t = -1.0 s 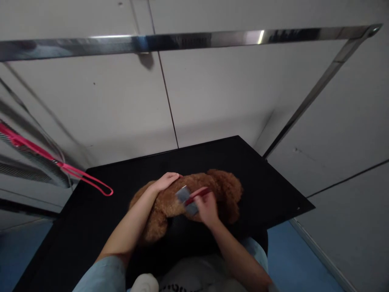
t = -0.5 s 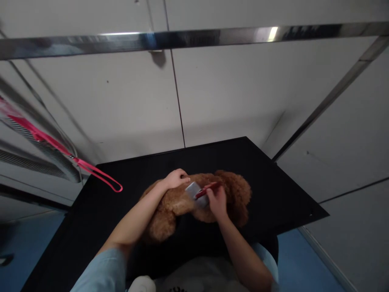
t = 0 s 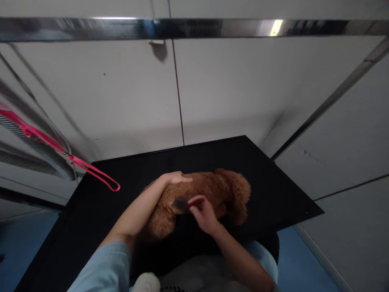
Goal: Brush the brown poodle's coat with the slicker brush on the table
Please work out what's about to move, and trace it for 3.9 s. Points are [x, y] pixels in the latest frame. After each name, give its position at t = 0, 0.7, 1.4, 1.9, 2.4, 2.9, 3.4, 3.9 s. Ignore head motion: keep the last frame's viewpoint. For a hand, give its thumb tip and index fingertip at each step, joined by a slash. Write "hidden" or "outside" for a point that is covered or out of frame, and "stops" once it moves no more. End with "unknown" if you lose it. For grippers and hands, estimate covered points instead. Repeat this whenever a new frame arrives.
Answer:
slicker brush with red handle: [184, 205] [175, 221] [182, 211] [206, 189] [184, 205] [193, 198] [194, 198] [184, 213]
brown poodle: [198, 196] [195, 200] [194, 206] [192, 210] [194, 208] [193, 210] [193, 208] [194, 206]
left hand: [191, 181]/[184, 185] [175, 189]/[176, 186] [180, 185]/[178, 190] [181, 189]/[180, 193] [181, 189]/[180, 190] [179, 189]/[182, 191] [177, 189]/[180, 188] [170, 223]/[173, 193]
right hand: [197, 200]/[197, 197] [188, 202]/[189, 199] [189, 200]/[190, 196] [202, 195]/[203, 192] [190, 193]/[192, 190] [196, 197]/[197, 193] [197, 193]/[199, 189] [196, 199]/[197, 195]

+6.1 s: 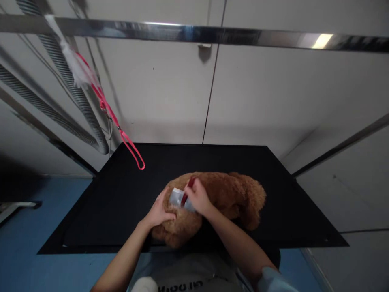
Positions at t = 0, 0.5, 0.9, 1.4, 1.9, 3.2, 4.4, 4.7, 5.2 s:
slicker brush with red handle: [184, 199] [187, 194] [210, 193] [175, 222] [175, 242] [170, 257] [167, 249] [174, 240] [187, 208]
right hand: [192, 184]/[192, 181] [196, 182]/[197, 179] [213, 204]/[211, 195] [174, 244]/[171, 240] [168, 256]/[166, 254] [163, 259]/[164, 266] [162, 255]/[163, 262] [167, 250]/[166, 255] [177, 238]/[174, 243]

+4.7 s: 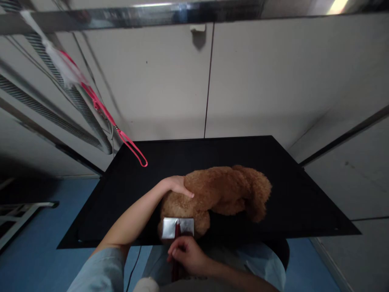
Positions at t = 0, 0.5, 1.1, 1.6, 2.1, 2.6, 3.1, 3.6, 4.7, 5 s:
slicker brush with red handle: [178, 231] [189, 200] [194, 195] [169, 249] [188, 202] [197, 242] [190, 212] [184, 223] [179, 216] [178, 222]
left hand: [192, 195]/[195, 184] [191, 188]/[189, 185] [188, 181]/[189, 181] [189, 184]/[191, 180] [182, 182]/[181, 184] [176, 204]/[169, 196] [165, 181]/[167, 184] [167, 173]/[168, 176] stops
right hand: [172, 241]/[172, 246] [181, 229]/[178, 234] [182, 225]/[181, 229] [171, 242]/[172, 248] [180, 232]/[179, 237] [199, 248]/[196, 250] [191, 226]/[189, 229] [179, 223]/[178, 227] [178, 221]/[176, 225] [176, 223]/[174, 228]

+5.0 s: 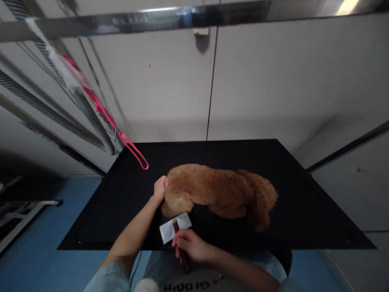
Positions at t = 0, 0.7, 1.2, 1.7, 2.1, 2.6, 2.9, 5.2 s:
slicker brush with red handle: [177, 230] [173, 221] [180, 216] [173, 219] [179, 207] [179, 233] [178, 241] [172, 207]
left hand: [167, 179]/[168, 183] [182, 181]/[182, 170] [182, 184]/[180, 173] [183, 184]/[185, 173] [184, 183]/[186, 175] [175, 187]/[174, 183] [170, 183]/[168, 187] [170, 176]/[166, 183]
right hand: [175, 231]/[173, 236] [172, 229]/[171, 234] [174, 226]/[173, 232] [172, 230]/[169, 236] [172, 231]/[168, 236] [179, 241]/[178, 248] [178, 240]/[178, 248] [167, 225]/[167, 232]

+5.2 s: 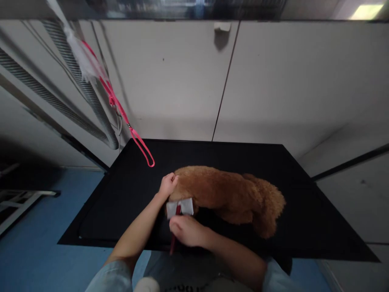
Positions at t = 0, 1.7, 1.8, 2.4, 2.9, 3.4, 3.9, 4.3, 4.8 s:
slicker brush with red handle: [179, 210] [241, 229] [240, 238] [231, 261] [241, 245] [230, 276] [238, 232] [239, 229] [239, 257]
brown poodle: [225, 195] [215, 190] [216, 191] [221, 198] [223, 195] [224, 195] [221, 192] stops
left hand: [177, 177]/[173, 184] [227, 197]/[234, 202] [226, 200]/[233, 206] [225, 210]/[230, 212] [226, 210]/[230, 213] [223, 210]/[228, 212] unknown
right hand: [175, 229]/[174, 235] [240, 246]/[232, 245] [242, 258]/[232, 257] [235, 281]/[222, 274] [245, 265]/[239, 252] [235, 275]/[230, 278] [238, 263]/[232, 263] [237, 261]/[233, 263] [238, 265]/[236, 268]

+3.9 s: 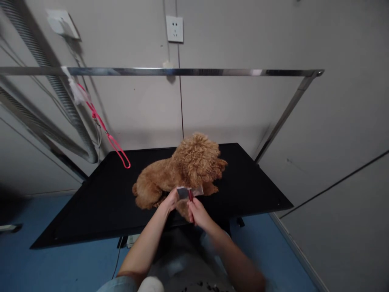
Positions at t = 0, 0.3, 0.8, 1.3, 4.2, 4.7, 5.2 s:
slicker brush with red handle: [190, 195] [191, 194] [195, 215] [196, 224] [195, 242] [205, 227] [205, 231]
right hand: [189, 214]/[186, 217] [189, 214]/[187, 217] [193, 220]/[193, 223] [196, 226]/[196, 233] [181, 246]/[185, 252] [188, 226]/[185, 227] [195, 241]/[195, 247]

